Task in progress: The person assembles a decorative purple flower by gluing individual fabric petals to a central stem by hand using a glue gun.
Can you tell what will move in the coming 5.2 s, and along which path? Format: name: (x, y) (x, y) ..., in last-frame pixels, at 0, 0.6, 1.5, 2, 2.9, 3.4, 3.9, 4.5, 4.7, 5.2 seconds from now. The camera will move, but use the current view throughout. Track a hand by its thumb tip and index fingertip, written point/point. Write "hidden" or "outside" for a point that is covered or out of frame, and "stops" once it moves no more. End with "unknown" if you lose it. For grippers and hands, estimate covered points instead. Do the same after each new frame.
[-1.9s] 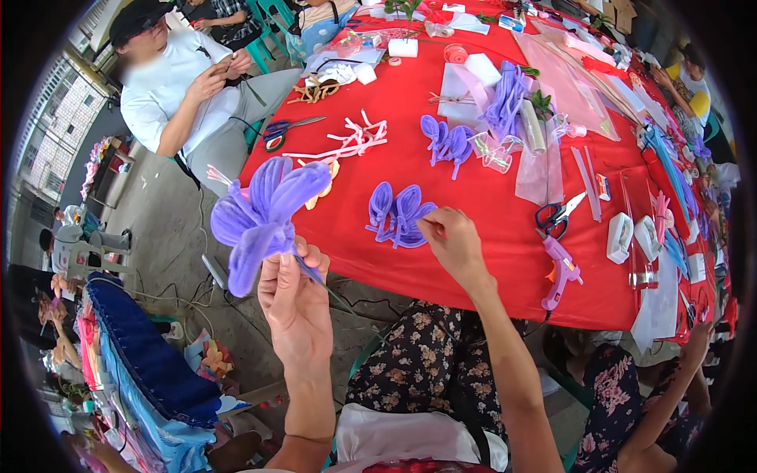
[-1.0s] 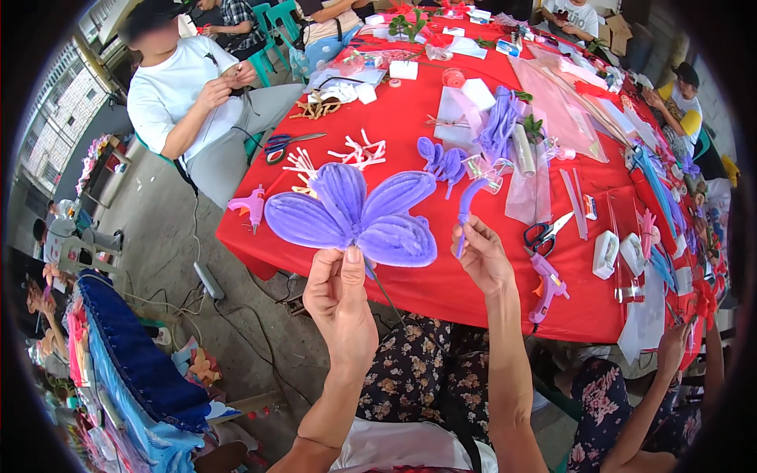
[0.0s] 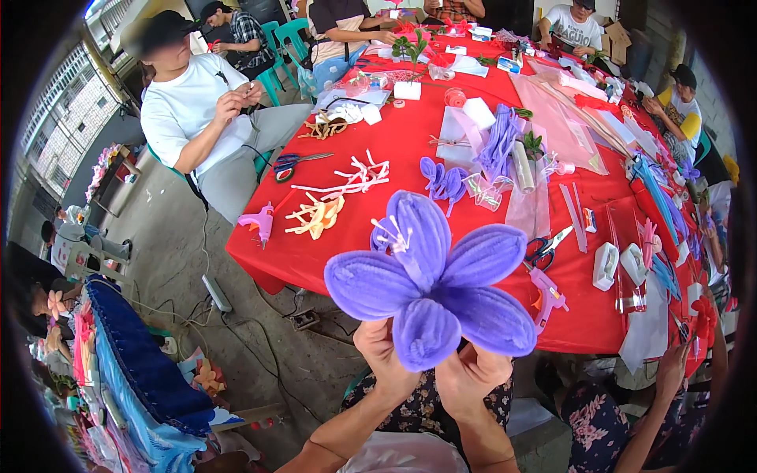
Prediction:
purple fabric flower with stem: (431, 284) (435, 310) (449, 308) (472, 320) (498, 340) (506, 317) (526, 287) (510, 270) (507, 274) (504, 287)
purple fabric petal: (426, 333) (424, 362) (402, 329) (428, 348) (449, 371) (459, 339) (491, 293) (477, 278) (461, 313) (457, 323)
left hand: (426, 318)/(413, 296) (419, 326)/(412, 308) (442, 323)/(445, 312) (448, 334)/(454, 313) (464, 349)/(472, 315) (476, 336)/(478, 309) (489, 321)/(499, 296) (482, 297)/(464, 255) (470, 308)/(465, 287) (474, 314)/(465, 292)
right hand: (431, 329)/(447, 311) (442, 345)/(458, 319) (486, 350)/(500, 313) (578, 318)/(554, 283) (650, 350)/(521, 314) (498, 337)/(509, 303) (503, 316)/(509, 291) (513, 303)/(505, 280) (515, 301)/(507, 286) (520, 322)/(508, 297)

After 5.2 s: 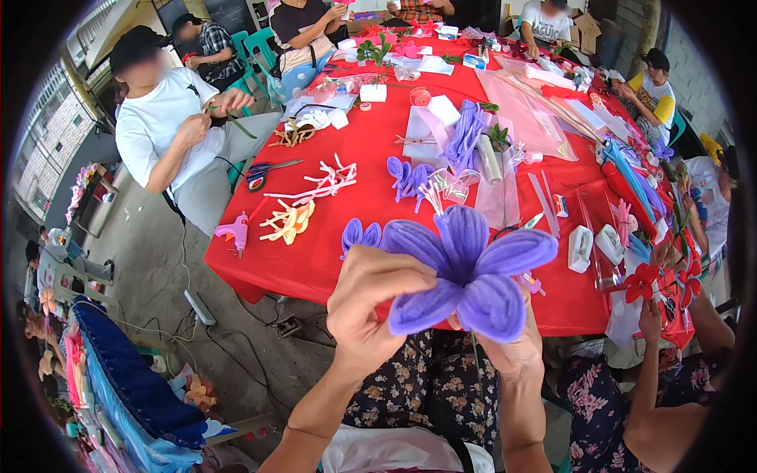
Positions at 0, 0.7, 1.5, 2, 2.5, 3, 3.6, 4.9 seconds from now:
purple fabric flower with stem: (468, 272) (464, 321) (478, 316) (481, 318) (496, 291) (494, 276) (499, 309) (509, 326)
purple fabric petal: (423, 309) (420, 362) (434, 346) (430, 345) (459, 322) (450, 307) (451, 334) (443, 326)
left hand: (439, 299)/(427, 278) (455, 332)/(425, 294) (458, 336)/(450, 313) (461, 335)/(455, 313) (461, 315)/(483, 293) (466, 302)/(476, 288) (454, 328)/(475, 312) (489, 331)/(501, 300)
right hand: (487, 305)/(474, 282) (467, 337)/(468, 311) (481, 343)/(470, 329) (503, 331)/(488, 306) (504, 311)/(488, 298) (496, 302)/(481, 294) (495, 328)/(502, 304) (499, 325)/(507, 309)

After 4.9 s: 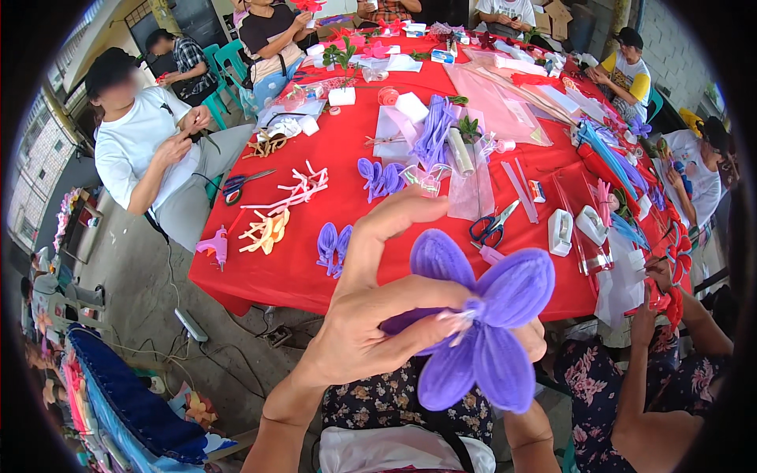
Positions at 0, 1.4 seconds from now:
purple fabric flower with stem: (478, 317) (482, 331)
purple fabric petal: (409, 322) (411, 355)
left hand: (453, 324)/(459, 291) (469, 347)/(459, 317)
right hand: (472, 316)/(477, 299) (463, 297)/(465, 277)

